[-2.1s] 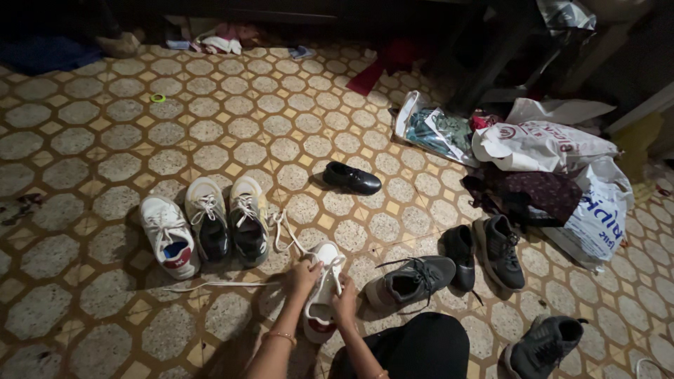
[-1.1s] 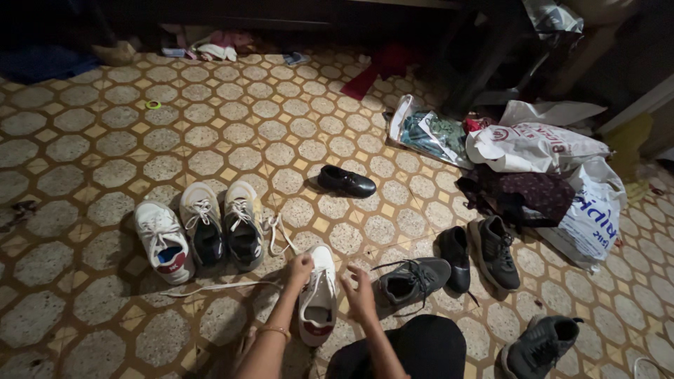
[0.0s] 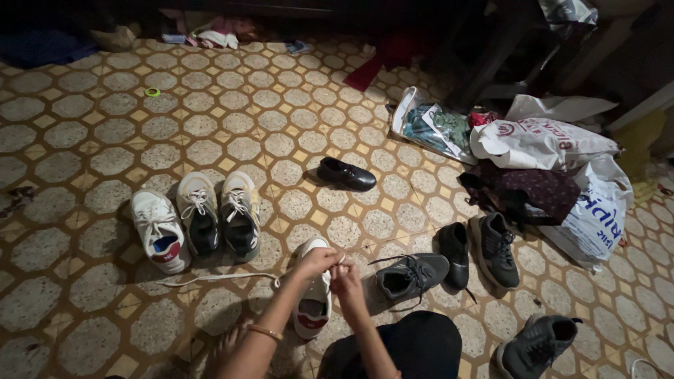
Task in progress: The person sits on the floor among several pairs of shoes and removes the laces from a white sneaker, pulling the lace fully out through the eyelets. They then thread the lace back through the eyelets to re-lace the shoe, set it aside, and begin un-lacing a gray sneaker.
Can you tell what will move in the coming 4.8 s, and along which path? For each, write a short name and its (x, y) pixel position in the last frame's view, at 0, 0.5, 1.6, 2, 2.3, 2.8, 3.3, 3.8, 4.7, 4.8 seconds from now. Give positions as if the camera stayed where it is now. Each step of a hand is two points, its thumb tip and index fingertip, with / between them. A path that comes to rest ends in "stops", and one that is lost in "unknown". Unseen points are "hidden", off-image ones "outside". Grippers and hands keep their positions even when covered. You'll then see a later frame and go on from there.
white shoelace: (316, 271) (290, 274) (273, 274) (273, 274) (275, 274) (277, 273) (325, 265) (312, 266) stops
left hand: (344, 254)/(345, 266) (309, 212)/(313, 213) (325, 259)/(321, 260) (321, 261)/(321, 257) (320, 261)/(321, 261) (320, 262)/(321, 262) (317, 264)/(309, 245) (305, 268)/(296, 258) (307, 254)/(299, 257) (313, 253)/(303, 259)
right hand: (342, 266)/(339, 264) (304, 292)/(300, 291) (331, 271)/(331, 264) (324, 271)/(327, 268) (328, 261)/(327, 259) (320, 256)/(323, 251) (443, 253)/(440, 257) (335, 263)/(338, 261) (359, 256)/(369, 248) (344, 259)/(349, 253)

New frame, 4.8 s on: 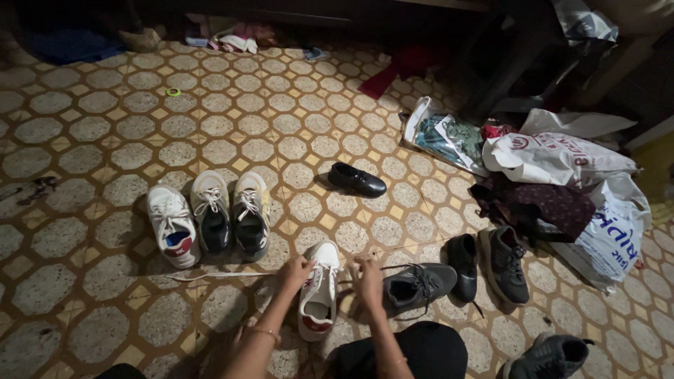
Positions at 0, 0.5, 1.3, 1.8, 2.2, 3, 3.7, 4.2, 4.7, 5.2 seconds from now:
white shoelace: (319, 268) (322, 268) (317, 268) (316, 269) (312, 269) (264, 279) (297, 283) (312, 268) (331, 262) (315, 269)
left hand: (320, 256)/(309, 262) (318, 258)/(311, 262) (317, 263)/(316, 260) (320, 266)/(318, 262) (313, 250)/(303, 251) (319, 269)/(315, 268) (295, 286)/(285, 286) (311, 267)/(307, 245) (335, 233)/(346, 232) (296, 246)/(296, 246)
right hand: (350, 265)/(355, 259) (340, 266)/(346, 269) (324, 271)/(323, 268) (323, 273)/(322, 269) (318, 281)/(327, 262) (330, 285)/(342, 267) (334, 277)/(344, 267) (337, 266)/(344, 259) (343, 267)/(336, 268) (362, 263)/(360, 263)

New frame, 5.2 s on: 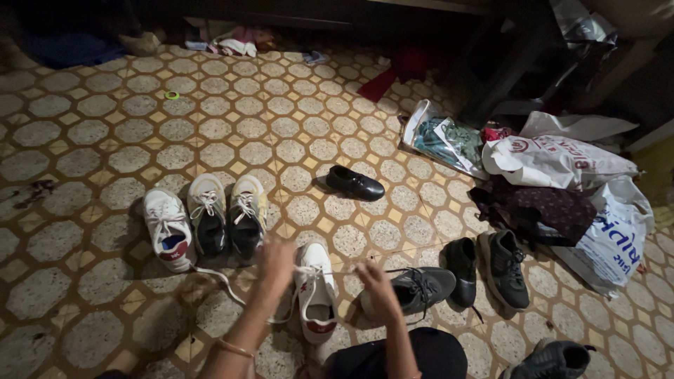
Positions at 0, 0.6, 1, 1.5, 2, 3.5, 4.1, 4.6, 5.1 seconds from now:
white shoelace: (313, 273) (285, 277) (280, 276) (284, 277) (283, 277) (314, 273) (322, 275) (327, 274) (317, 273)
left hand: (294, 250)/(294, 250) (325, 271)/(323, 271) (320, 270)/(318, 273) (323, 266)/(319, 267) (324, 267)/(320, 267) (309, 270)/(303, 277) (301, 253)/(295, 261) (324, 278)/(318, 269) (318, 266)/(319, 264)
right hand: (361, 266)/(358, 267) (333, 266)/(330, 266) (329, 277)/(334, 267) (336, 277)/(334, 268) (330, 276)/(332, 265) (334, 270)/(339, 272) (391, 268)/(397, 273) (371, 264)/(375, 253) (324, 279)/(322, 276)

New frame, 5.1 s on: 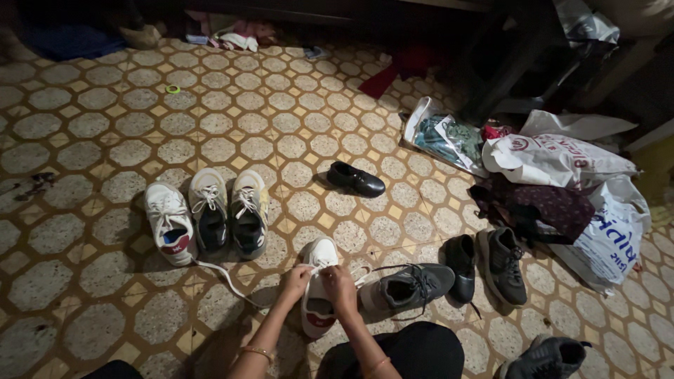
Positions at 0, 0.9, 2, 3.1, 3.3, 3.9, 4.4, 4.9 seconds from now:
white sneaker with red heel: (318, 288) (319, 287) (320, 283) (316, 275) stops
white shoelace: (317, 268) (302, 265) (294, 270) (296, 252) (303, 259) (314, 255) (304, 254) (316, 258)
left hand: (318, 262)/(319, 259) (274, 236)/(271, 242) (266, 248)/(272, 255) (336, 238)/(338, 233) (356, 261)/(363, 256) (321, 257)/(325, 264) (321, 257)/(328, 261) (321, 233)/(317, 232)
right hand: (323, 275)/(322, 271) (334, 272)/(341, 256) (333, 278)/(343, 270) (336, 258)/(336, 250) (361, 252)/(340, 246) (340, 265)/(336, 263) (318, 274)/(311, 271) (326, 275)/(337, 262)

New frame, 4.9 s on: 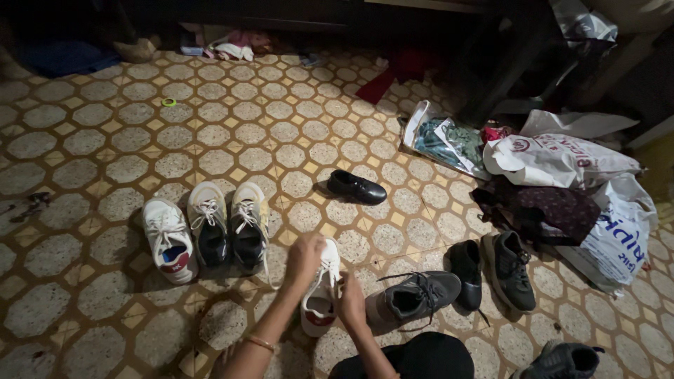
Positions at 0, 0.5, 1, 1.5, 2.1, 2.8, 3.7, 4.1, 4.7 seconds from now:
white shoelace: (319, 268) (287, 274) (287, 274) (358, 279) (323, 266) (330, 271) (318, 271) (314, 272) (294, 284)
left hand: (323, 243)/(319, 242) (328, 265)/(324, 264) (330, 272)/(329, 271) (320, 280)/(310, 260) (318, 265)/(310, 267) (323, 282)/(314, 269) (317, 271)/(313, 268) (311, 261)/(306, 262) (262, 250)/(257, 248)
right hand: (330, 285)/(341, 272) (339, 278)/(338, 274) (337, 268)/(331, 269) (471, 281)/(476, 284) (349, 268)/(353, 265) (389, 267)/(390, 254) (321, 281)/(323, 278) (326, 280)/(328, 272) (331, 287)/(345, 263)

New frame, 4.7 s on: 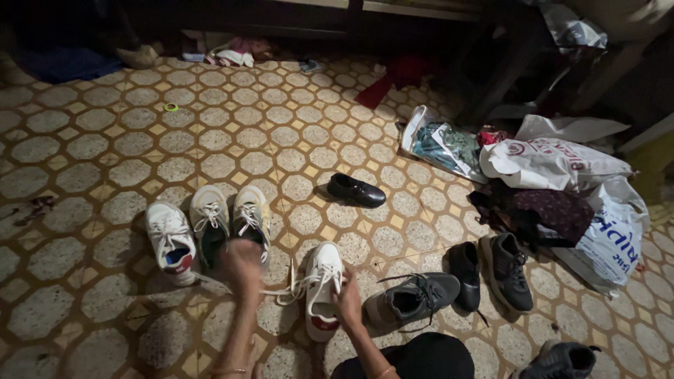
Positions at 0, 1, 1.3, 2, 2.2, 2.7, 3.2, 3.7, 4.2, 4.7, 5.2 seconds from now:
white shoelace: (295, 286) (311, 270) (318, 276) (293, 293) (294, 290) (276, 305) (278, 302) (323, 280) (329, 280) (323, 276) (329, 276)
left hand: (263, 253)/(259, 250) (315, 255)/(317, 256) (339, 268)/(339, 274) (333, 263)/(339, 266) (327, 254)/(335, 256) (324, 272)/(324, 269) (326, 276)/(323, 277) (322, 283)/(319, 273) (318, 280)/(306, 275) (308, 277)/(302, 279) (319, 287)/(312, 280)
right hand: (332, 289)/(345, 265) (341, 272)/(346, 261) (361, 264)/(343, 259) (325, 275)/(317, 280) (320, 279)/(311, 284) (326, 289)/(335, 283) (332, 282)/(330, 281) (357, 264)/(350, 268) (377, 267)/(371, 262) (362, 269)/(366, 275) (363, 272)/(360, 259)

